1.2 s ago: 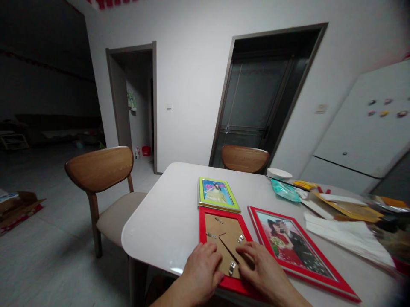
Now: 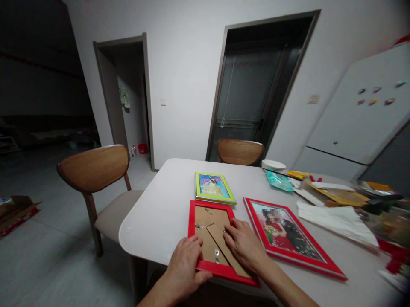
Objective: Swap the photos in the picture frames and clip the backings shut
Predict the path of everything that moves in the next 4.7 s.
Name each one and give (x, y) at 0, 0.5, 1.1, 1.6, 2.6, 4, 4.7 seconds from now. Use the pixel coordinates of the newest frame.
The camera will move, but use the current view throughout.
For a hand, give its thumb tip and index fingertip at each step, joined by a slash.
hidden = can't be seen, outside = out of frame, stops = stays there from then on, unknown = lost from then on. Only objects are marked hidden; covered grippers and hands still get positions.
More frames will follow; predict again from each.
red picture frame: (218, 239) (217, 239) (215, 239) (214, 239) (213, 240) (217, 242) (275, 215)
left hand: (209, 280)/(205, 252) (209, 283)/(205, 258) (207, 282)/(204, 247) (208, 287)/(204, 253) (207, 287)/(201, 250) (215, 285)/(216, 260) (281, 255)/(277, 237)
right hand: (225, 232)/(225, 231) (210, 231)/(204, 227) (197, 228)/(196, 230) (199, 224)/(197, 228) (195, 228)/(195, 233) (233, 208)/(230, 207) (297, 211)/(296, 202)

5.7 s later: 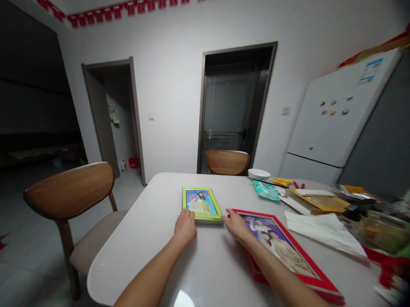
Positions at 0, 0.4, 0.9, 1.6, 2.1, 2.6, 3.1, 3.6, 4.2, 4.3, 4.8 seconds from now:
green picture frame: (202, 204) (199, 217) (194, 270) (201, 272) (200, 272) (197, 271) (197, 273) (199, 277) stops
brown backing board with stand: hidden hidden (193, 263) (199, 271) (200, 269) (193, 269) (196, 269) (198, 273) (198, 278) (200, 276) (200, 274)
left hand: (195, 228)/(198, 216) (200, 242)/(196, 229) (177, 266)/(180, 246) (175, 283)/(175, 252) (172, 282)/(174, 251) (171, 282)/(172, 252) (171, 283)/(174, 253) (171, 288)/(176, 256) (171, 301)/(176, 263) (174, 299)/(177, 259) (174, 293)/(178, 257)
right hand: (223, 216)/(224, 209) (217, 225)/(210, 217) outside/(169, 286) (217, 264)/(213, 259) (217, 256)/(213, 254) (195, 256)/(193, 253) (180, 257)/(181, 263) (186, 263)/(184, 261) (197, 258)/(192, 255) (200, 242)/(198, 241) (196, 240)/(193, 235)

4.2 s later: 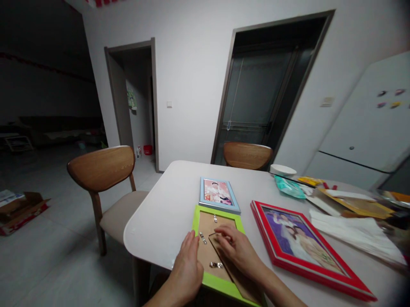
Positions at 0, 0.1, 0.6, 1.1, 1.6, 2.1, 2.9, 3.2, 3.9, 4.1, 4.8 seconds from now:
green picture frame: (224, 251) (224, 250) (223, 249) (227, 251) (230, 254) (229, 248) (236, 246) (229, 253) (218, 262) stops
brown backing board with stand: (222, 249) (222, 249) (221, 247) (222, 246) (186, 231) (169, 237) (156, 238) stops
photo of woman in yellow dress with cream insert sheet: hidden hidden hidden hidden (225, 248) (228, 245) (197, 230) (196, 224) (222, 229) (223, 239) (229, 250)
left hand: (194, 264)/(198, 236) (197, 262)/(199, 233) (197, 258)/(199, 232) (200, 254)/(196, 230) (176, 221)/(179, 220) (175, 236)/(173, 218) (222, 270)/(215, 230) (198, 240)/(208, 224) (209, 235)/(203, 216) (202, 230)/(203, 222) (215, 246)/(218, 236)
right hand: (219, 234)/(213, 231) (221, 222)/(217, 222) (216, 220)/(212, 216) (228, 247)/(221, 231) (234, 235)/(234, 223) (246, 233)/(249, 218) (242, 231)/(246, 214) (244, 239)/(242, 223) (240, 217)/(234, 210) (237, 224)/(226, 221) (239, 217)/(220, 220)

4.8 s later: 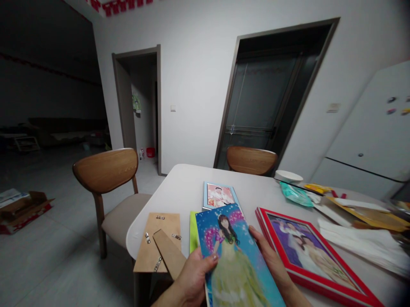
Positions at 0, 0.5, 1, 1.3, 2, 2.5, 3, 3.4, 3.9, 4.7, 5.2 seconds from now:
green picture frame: (194, 235) (194, 235) (194, 235) (223, 258) (223, 254) (223, 254) (225, 254) (225, 254) (225, 254) (221, 248) (219, 247)
brown backing board with stand: (160, 244) (160, 244) (160, 244) (160, 244) (160, 244) (160, 244) (160, 239) (163, 234) (221, 250) (220, 246) (218, 245)
photo of woman in yellow dress with cream insert sheet: (236, 260) (256, 262) (236, 255) (224, 249) (222, 247) (222, 251) (225, 252) (225, 252) hidden hidden hidden
left hand: (221, 255)/(224, 244) (232, 264)/(230, 244) (200, 252)/(198, 237) outside/(212, 271) (203, 300)/(208, 279) (198, 299)/(204, 269) (145, 265)/(152, 246) (155, 262)/(156, 238) (220, 287)/(214, 247) (213, 297)/(209, 276) (209, 294)/(206, 275)

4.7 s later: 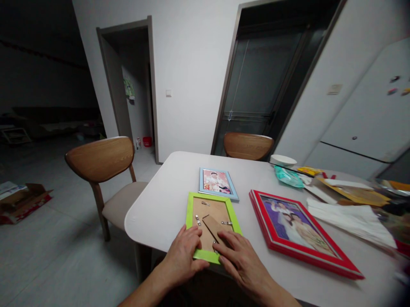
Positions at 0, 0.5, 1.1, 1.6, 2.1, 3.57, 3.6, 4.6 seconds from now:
green picture frame: (215, 227) (213, 226) (213, 229) (215, 232) (214, 231) (215, 226) (214, 220) (301, 219)
left hand: (206, 268)/(203, 252) (203, 266)/(200, 250) (203, 269)/(201, 251) (204, 271)/(201, 251) (205, 272)/(202, 254) (206, 259)/(212, 242) (205, 254)/(212, 239) (277, 237)/(272, 215)
right hand: (222, 257)/(212, 248) (213, 248)/(206, 250) (228, 224)/(224, 226) (229, 226)/(226, 233) (200, 220)/(200, 228) (236, 202)/(231, 203) (239, 205)/(233, 205) (326, 216)/(323, 207)

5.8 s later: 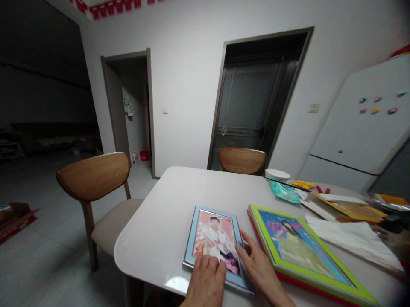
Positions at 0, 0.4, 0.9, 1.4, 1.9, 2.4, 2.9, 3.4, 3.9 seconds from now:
light blue picture frame: (217, 246) (207, 223) (208, 240) (213, 245) (215, 248) stops
left hand: outside/(227, 271) (214, 254)/(210, 232) (195, 269)/(182, 241) (204, 287)/(204, 274) (202, 288)/(201, 273) (202, 290)/(201, 271) (201, 292)/(201, 265) (201, 291)/(201, 271) (202, 286)/(200, 260)
right hand: (237, 244)/(237, 230) (238, 239)/(235, 224) (221, 267)/(213, 245) (212, 270)/(206, 270) (198, 242)/(196, 241) (204, 227)/(203, 225) (210, 225)/(206, 220) (231, 238)/(225, 238) (223, 259)/(216, 243)

